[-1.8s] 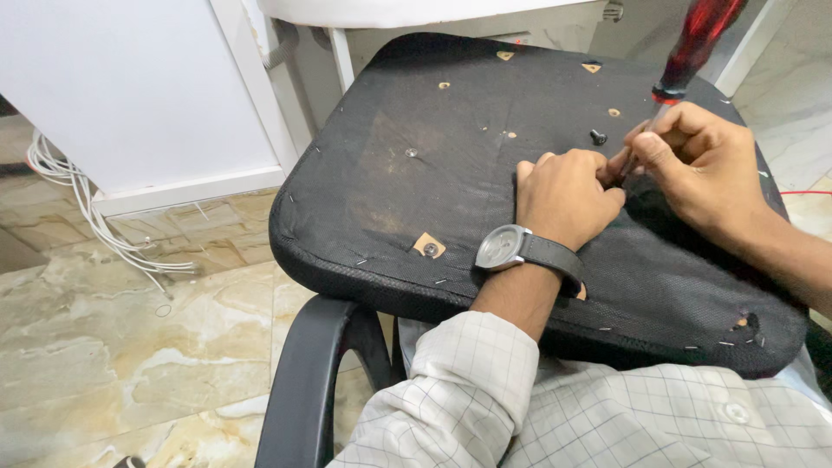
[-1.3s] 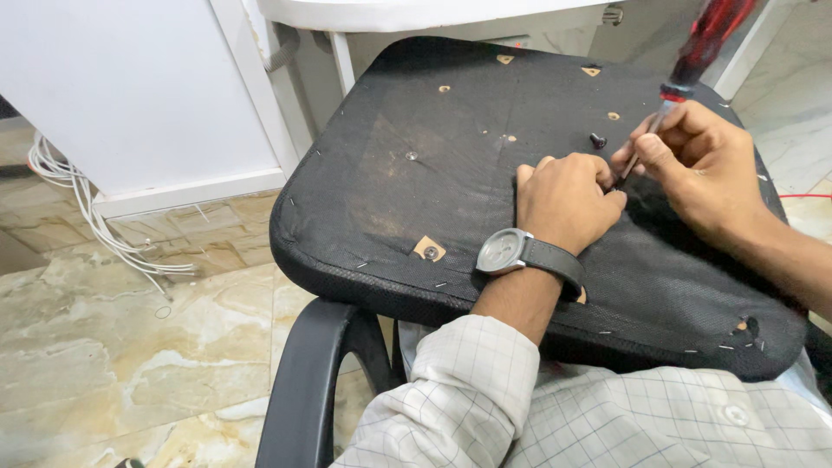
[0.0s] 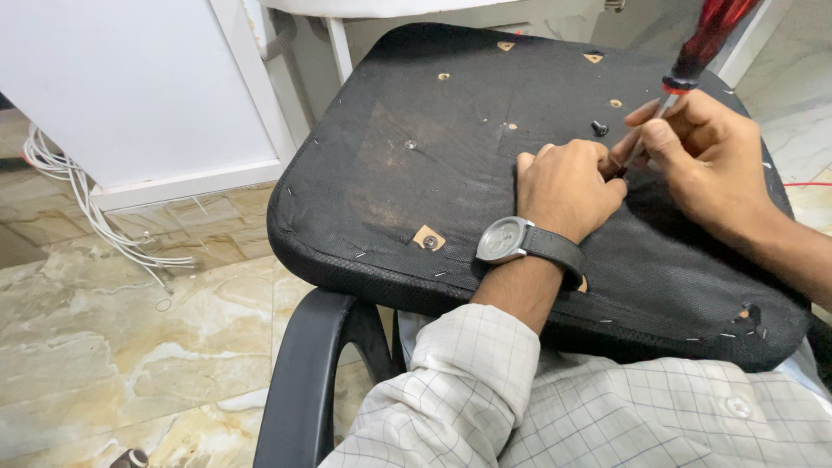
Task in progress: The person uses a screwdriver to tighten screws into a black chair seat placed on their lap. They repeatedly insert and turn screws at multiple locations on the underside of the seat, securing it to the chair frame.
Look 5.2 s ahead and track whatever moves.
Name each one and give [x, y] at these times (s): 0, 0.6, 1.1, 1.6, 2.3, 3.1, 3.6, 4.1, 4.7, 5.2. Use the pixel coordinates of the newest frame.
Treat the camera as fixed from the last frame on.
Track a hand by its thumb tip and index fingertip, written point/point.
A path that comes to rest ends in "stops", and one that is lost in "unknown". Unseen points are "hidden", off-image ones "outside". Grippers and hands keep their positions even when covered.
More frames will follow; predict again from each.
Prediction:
right hand: [649, 128]/[641, 123] [666, 116]/[642, 124] [658, 120]/[635, 128] [648, 124]/[630, 128] [647, 124]/[641, 136] [655, 118]/[640, 129] [643, 132]/[641, 131] [648, 121]/[646, 132] [653, 122]/[629, 125] [656, 118]/[631, 120]

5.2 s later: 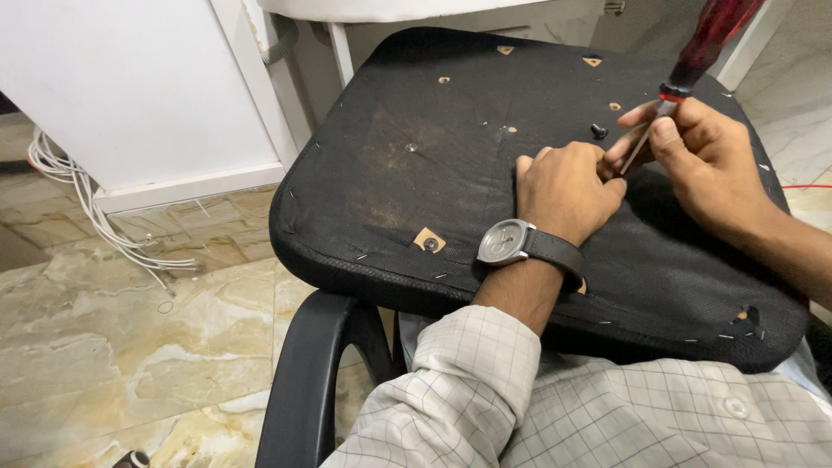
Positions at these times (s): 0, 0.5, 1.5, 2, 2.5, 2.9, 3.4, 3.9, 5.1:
red-handled screwdriver: [679, 85] [680, 91] [679, 85] [688, 91] [682, 91] [687, 91] [709, 93] [689, 86] [665, 94]
right hand: [656, 124]/[631, 126] [643, 130]/[628, 138] [641, 130]/[644, 135] [640, 126]/[645, 133] [639, 132]/[647, 136] [638, 134]/[647, 133] [644, 136]/[639, 141] [641, 139]/[641, 141] [637, 144]/[637, 134]

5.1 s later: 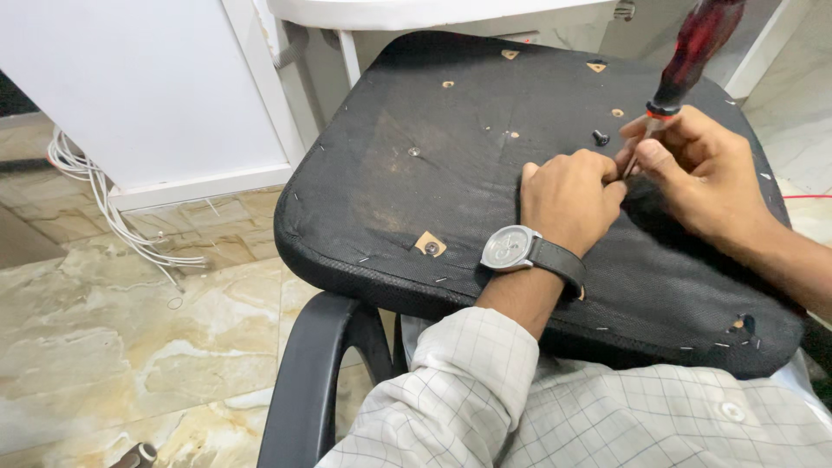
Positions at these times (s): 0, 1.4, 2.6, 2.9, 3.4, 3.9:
red-handled screwdriver: [668, 99] [675, 91] [680, 98] [691, 89] [800, 46] [687, 72]
left hand: [623, 186]/[615, 185] [620, 187]/[610, 183] [620, 191]/[613, 187] [624, 189]/[611, 191] [587, 139]/[597, 87] [606, 135]/[595, 122]
right hand: [640, 149]/[640, 139] [646, 136]/[634, 134] [639, 138]/[647, 139] [653, 130]/[632, 128] [753, 64]/[743, 91] [691, 88]/[706, 100]

